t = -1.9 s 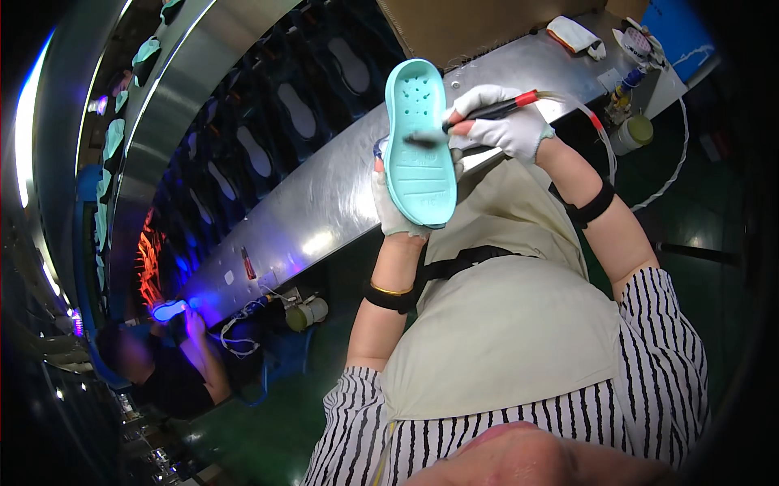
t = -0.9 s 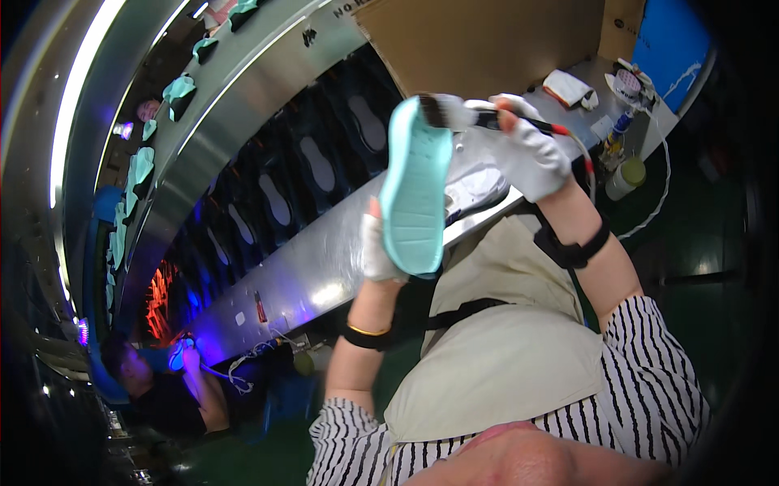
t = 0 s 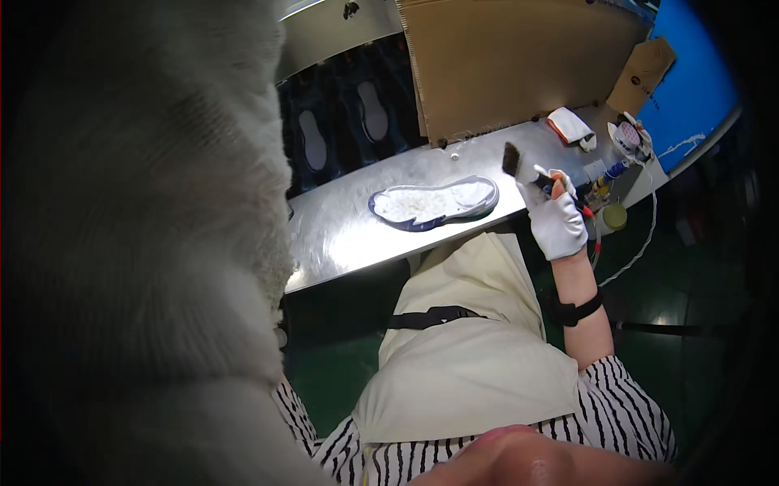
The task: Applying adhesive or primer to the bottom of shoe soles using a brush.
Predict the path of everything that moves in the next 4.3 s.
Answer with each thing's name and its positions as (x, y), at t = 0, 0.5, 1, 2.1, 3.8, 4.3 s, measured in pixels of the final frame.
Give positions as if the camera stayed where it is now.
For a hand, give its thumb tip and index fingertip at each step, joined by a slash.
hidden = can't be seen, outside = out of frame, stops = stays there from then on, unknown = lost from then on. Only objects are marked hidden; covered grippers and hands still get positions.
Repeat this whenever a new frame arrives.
glue brush with black and red handle: (544, 182) (538, 190) (540, 179) (533, 181) (530, 190) (515, 190)
turquoise shoe sole: (387, 23) outside stops
turquoise shoe sole: hidden (162, 39) (162, 39) hidden (221, 22) (189, 54)
right hand: (559, 185)/(550, 178) (549, 188)/(546, 180) (547, 185)/(546, 170) (544, 179)/(535, 168) (527, 192)/(528, 185) (509, 198)/(511, 183)

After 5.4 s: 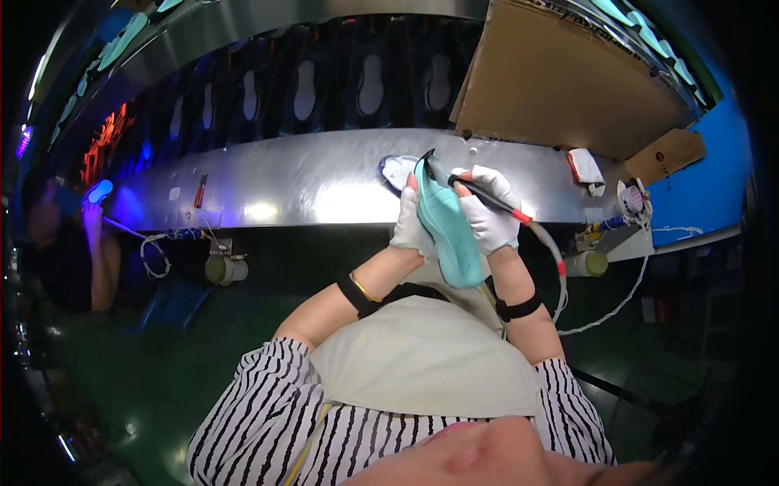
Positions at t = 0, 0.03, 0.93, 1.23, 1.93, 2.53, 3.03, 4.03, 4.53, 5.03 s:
glue brush with black and red handle: (475, 191) (469, 195) (469, 242) (474, 228) (468, 220) (460, 237) (498, 201) (467, 223) (473, 212) (470, 222)
turquoise shoe sole: (447, 221) (446, 222) (430, 239) (425, 195) (411, 154) (440, 184) (420, 125) (432, 197) (424, 176) (430, 155)
left hand: (402, 170)/(445, 174) (402, 171)/(444, 175) (398, 217)/(451, 225) (385, 182)/(448, 182) (360, 148)/(438, 139) (431, 147)/(455, 175) (335, 117)/(393, 92) (397, 163)/(444, 164) (378, 149)/(431, 146) (379, 157)/(440, 150)
right hand: (458, 191)/(466, 175) (452, 195)/(459, 179) (458, 242)/(463, 236) (461, 227)/(464, 221) (452, 227)/(460, 216) (449, 253)/(449, 244) (488, 211)/(491, 200) (450, 220)/(453, 211) (461, 214)/(463, 205) (451, 223)/(456, 216)

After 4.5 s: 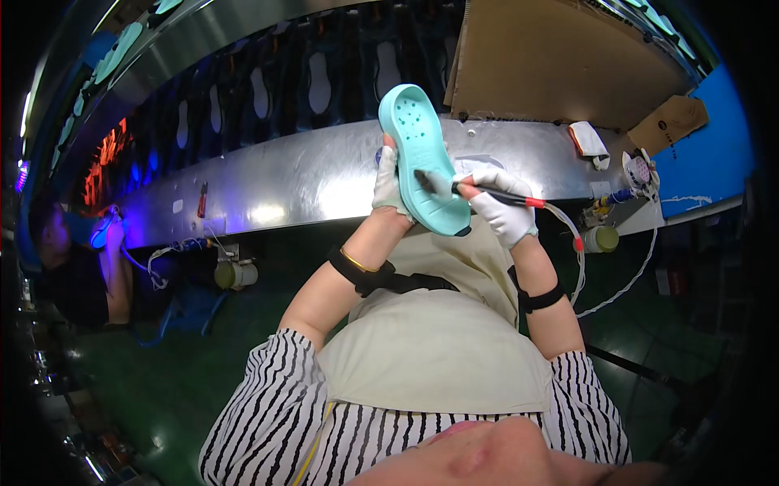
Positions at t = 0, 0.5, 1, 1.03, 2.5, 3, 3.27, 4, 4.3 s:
glue brush with black and red handle: (475, 191) (472, 202) (460, 218) (460, 218) (482, 194) (459, 206) (456, 193) (483, 161) (454, 177)
turquoise shoe sole: (422, 160) (425, 137) (431, 132) (432, 133) (458, 163) (423, 138) (420, 144) (419, 145) (426, 146)
left hand: (373, 137)/(427, 129) (374, 144)/(435, 132) (381, 136)/(437, 132) (382, 135)/(437, 132) (427, 125)/(448, 151) (382, 137)/(431, 130) (386, 147)/(428, 136) (384, 149)/(423, 135) (392, 149)/(424, 138)
right hand: (463, 194)/(464, 185) (453, 204)/(457, 196) (449, 213)/(454, 207) (449, 212)/(454, 206) (473, 212)/(471, 197) (444, 203)/(445, 202) (441, 192)/(443, 186) (473, 163)/(477, 151) (440, 173)/(446, 162)

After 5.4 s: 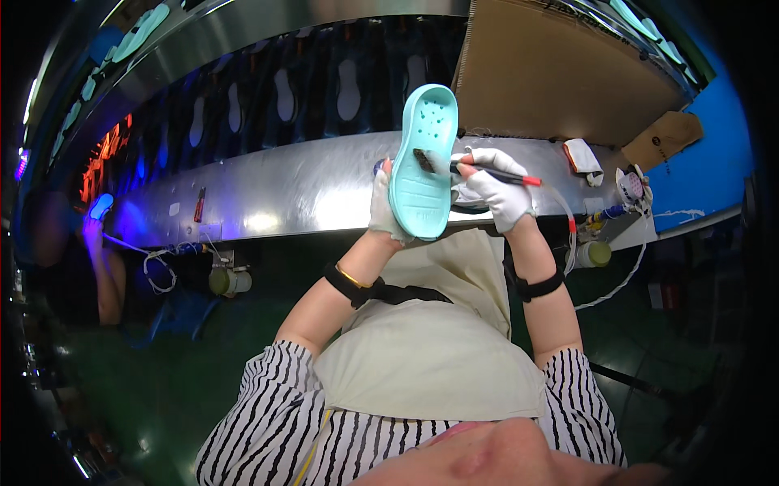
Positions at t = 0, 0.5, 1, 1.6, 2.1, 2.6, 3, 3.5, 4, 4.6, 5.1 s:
glue brush with black and red handle: (475, 170) (460, 195) (483, 190) (566, 193) (568, 197) (549, 187) (543, 185) (543, 182) (544, 182) (531, 171) (526, 162)
turquoise shoe sole: (424, 162) (415, 163) (415, 152) outside outside outside outside stops
left hand: (384, 155)/(434, 150) (379, 156)/(426, 154) (384, 140)/(417, 140) outside outside (356, 249)/(435, 130) (132, 66)/(116, 68) unknown
right hand: (464, 169)/(466, 158) (453, 199)/(455, 191) (473, 197)/(474, 189) (550, 196)/(559, 191) (553, 199)/(563, 190) (532, 197)/(541, 188) (526, 187)/(539, 180) (522, 185)/(532, 178) (521, 181)/(533, 172) (509, 172)/(518, 162) (506, 163)/(515, 154)

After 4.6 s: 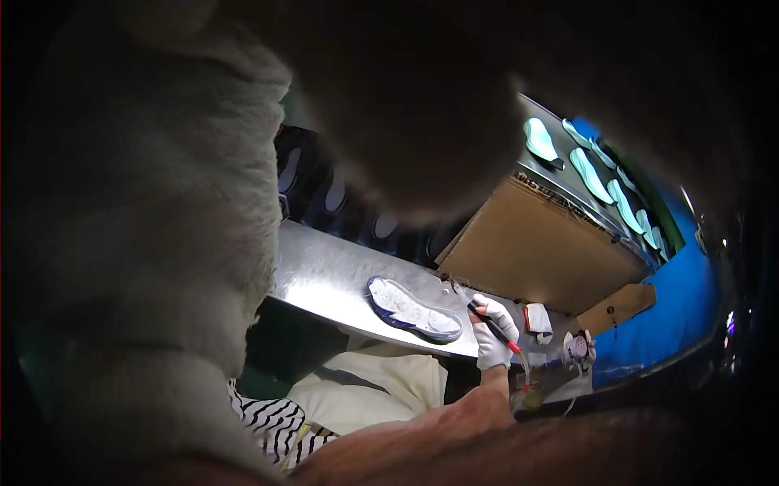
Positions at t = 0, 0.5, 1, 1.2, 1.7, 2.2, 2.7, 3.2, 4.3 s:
glue brush with black and red handle: (484, 320) (483, 312) (487, 314) (484, 317) (486, 312) (453, 317) (444, 319) (418, 346) (425, 349)
turquoise shoe sole: (407, 79) (407, 79) (411, 76) (415, 81) (362, 324) (403, 332) (410, 333) (395, 333) (396, 282)
right hand: (468, 316)/(477, 310) (468, 309)/(477, 304) (470, 313)/(480, 307) (469, 315)/(480, 310) (473, 311)/(481, 304) (444, 317)/(449, 309) (429, 315)/(438, 302) (409, 344)/(413, 339) (413, 347)/(420, 342)

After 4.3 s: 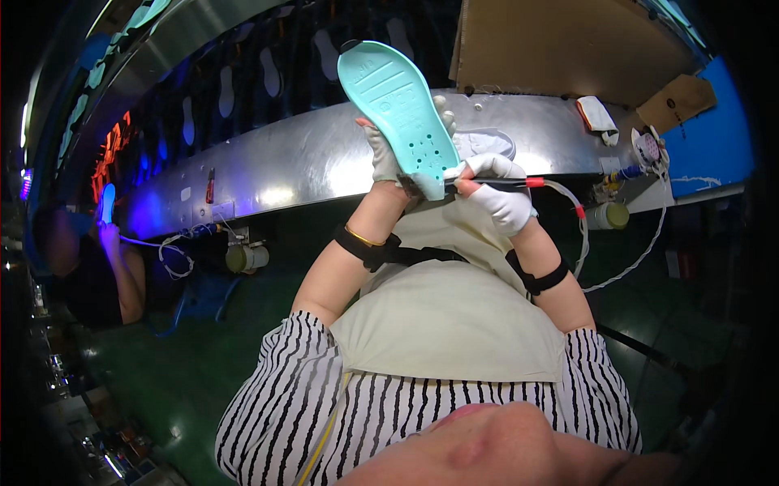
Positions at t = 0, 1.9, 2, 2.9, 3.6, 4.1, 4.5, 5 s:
glue brush with black and red handle: (470, 185) (494, 138) (494, 134) (468, 184) (479, 171) (482, 167) (468, 185) (465, 179)
turquoise shoe sole: (399, 115) (425, 159) (433, 163) (419, 137) (426, 111) (436, 105) stops
left hand: (349, 121)/(425, 94) (403, 141)/(438, 138) (411, 148)/(444, 139) (378, 120)/(425, 109) (381, 115)/(435, 102) (387, 111)/(441, 104) (387, 106)/(442, 102) (386, 93)/(439, 93)
right hand: (454, 187)/(460, 177) (477, 136)/(481, 127) (477, 130)/(481, 122) (453, 185)/(451, 175) (462, 171)/(465, 164) (465, 167)/(467, 160) (454, 192)/(453, 180) (453, 182)/(453, 175)

